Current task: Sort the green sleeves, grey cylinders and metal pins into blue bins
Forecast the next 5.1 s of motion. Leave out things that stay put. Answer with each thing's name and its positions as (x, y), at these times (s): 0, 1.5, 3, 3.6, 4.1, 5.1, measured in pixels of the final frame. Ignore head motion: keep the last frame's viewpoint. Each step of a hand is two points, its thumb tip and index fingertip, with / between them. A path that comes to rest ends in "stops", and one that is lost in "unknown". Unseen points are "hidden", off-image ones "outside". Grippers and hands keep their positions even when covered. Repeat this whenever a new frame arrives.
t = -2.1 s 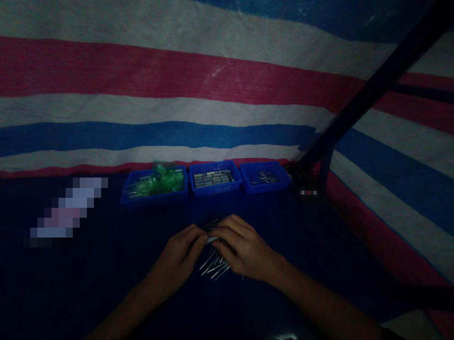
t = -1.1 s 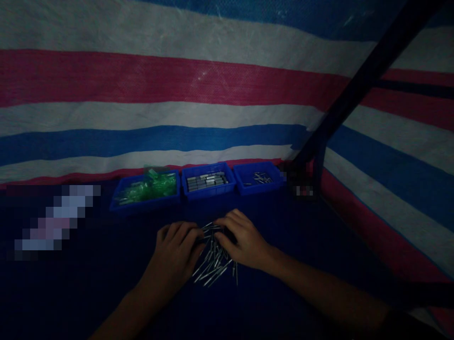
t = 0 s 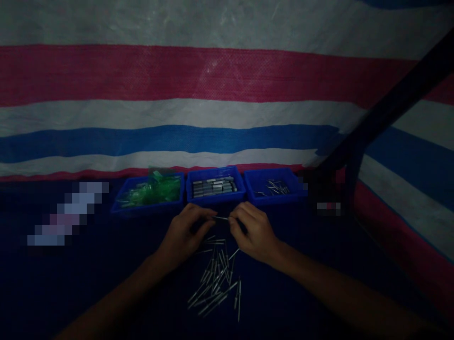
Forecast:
metal pin: hidden hidden (212, 230) (257, 183) hidden hidden
left hand: (212, 221)/(215, 215) (210, 239)/(215, 233) (208, 228)/(210, 233) (211, 221)/(209, 217) (207, 219)/(208, 229) (189, 237)/(192, 242)
right hand: (231, 219)/(229, 226) (237, 218)/(235, 211) (237, 218)/(240, 213) (264, 194)/(264, 191) (223, 233)/(221, 231) (212, 237)/(210, 235)

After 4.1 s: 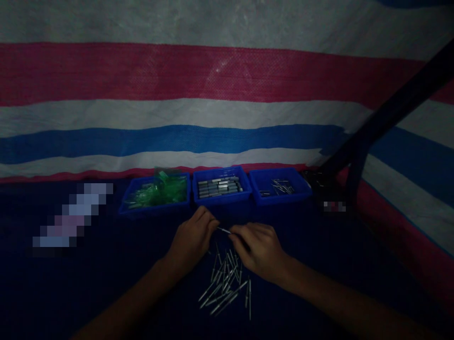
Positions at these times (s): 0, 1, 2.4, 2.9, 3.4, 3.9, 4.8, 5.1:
pile of metal pins: (225, 282) (225, 282) (225, 282) (225, 282) (225, 282) (233, 267) (224, 253) (224, 253)
left hand: (213, 219)/(215, 229) (196, 238)/(200, 242) (213, 251)/(218, 257) (214, 240)/(216, 246) (209, 240)/(218, 236) (254, 337)/(254, 262) (220, 232)/(227, 231) (222, 232)/(222, 233)
right hand: (231, 233)/(229, 231) (220, 237)/(218, 235) (240, 218)/(236, 219) (225, 255)/(228, 248) (228, 248)/(227, 247) (268, 197)/(269, 189) (237, 246)/(236, 229) (237, 246)/(237, 239)

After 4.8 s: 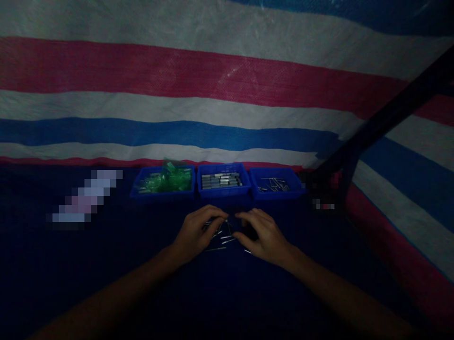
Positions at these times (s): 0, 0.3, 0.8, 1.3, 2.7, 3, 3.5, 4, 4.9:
metal pin: hidden (232, 222) (264, 186) hidden hidden hidden hidden hidden hidden
metal pin: hidden hidden hidden hidden hidden (229, 233) (238, 222) hidden hidden
left hand: (221, 218)/(227, 218) (222, 218)/(222, 220) (230, 235)/(227, 231) (227, 240)/(224, 239) (222, 232)/(222, 232) (222, 231)/(222, 231) (221, 221)/(222, 220) (196, 213)/(192, 213) (204, 232)/(205, 236)
right hand: (235, 232)/(235, 217) (235, 232)/(236, 225) (273, 194)/(269, 194) (250, 212)/(251, 200) (266, 204)/(269, 195) (237, 242)/(234, 235) (252, 224)/(249, 226) (270, 212)/(269, 202) (237, 245)/(234, 232)

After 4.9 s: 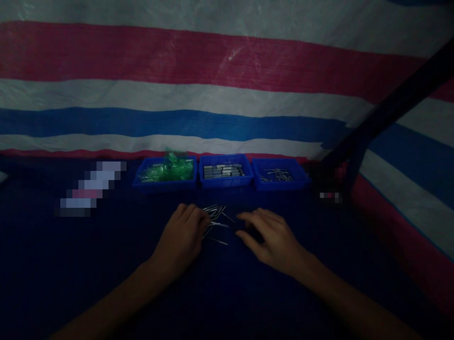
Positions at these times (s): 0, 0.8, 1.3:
metal pin: (219, 224) (280, 180) hidden
left hand: (206, 220)/(207, 224) (197, 207)/(198, 207) (200, 211)/(201, 211)
right hand: (239, 232)/(236, 220) (284, 184)/(280, 186) (260, 204)/(261, 189)

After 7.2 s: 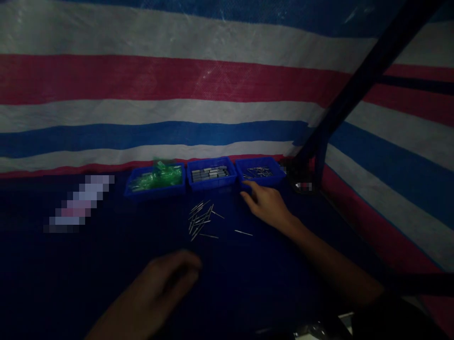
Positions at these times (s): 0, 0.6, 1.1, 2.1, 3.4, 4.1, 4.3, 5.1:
metal pin: hidden hidden hidden hidden hidden hidden (217, 210) (262, 170)
right hand: (244, 193)/(243, 183) (227, 214)/(223, 204) (223, 216)/(223, 216) (221, 223)/(221, 220) (220, 224)/(217, 219) (242, 191)/(245, 184) (225, 211)/(224, 205) (263, 170)/(265, 170)

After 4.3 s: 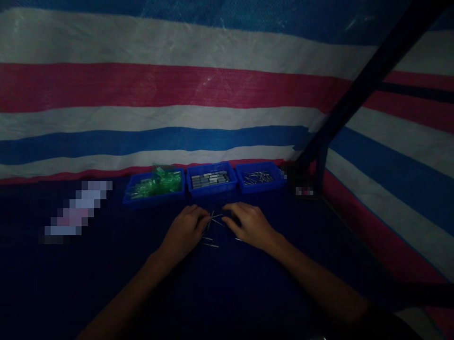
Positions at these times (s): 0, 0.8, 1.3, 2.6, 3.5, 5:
metal pin: (216, 216) (262, 175) hidden hidden hidden hidden
left hand: (209, 215)/(208, 220) (193, 224)/(192, 227) (187, 224)/(187, 230) (200, 219)/(202, 219) (186, 232)/(189, 223) (204, 219)/(205, 219)
right hand: (225, 218)/(224, 211) (264, 175)/(265, 175) (239, 200)/(237, 199) (218, 238)/(214, 233) (257, 180)/(260, 171) (238, 200)/(237, 187)

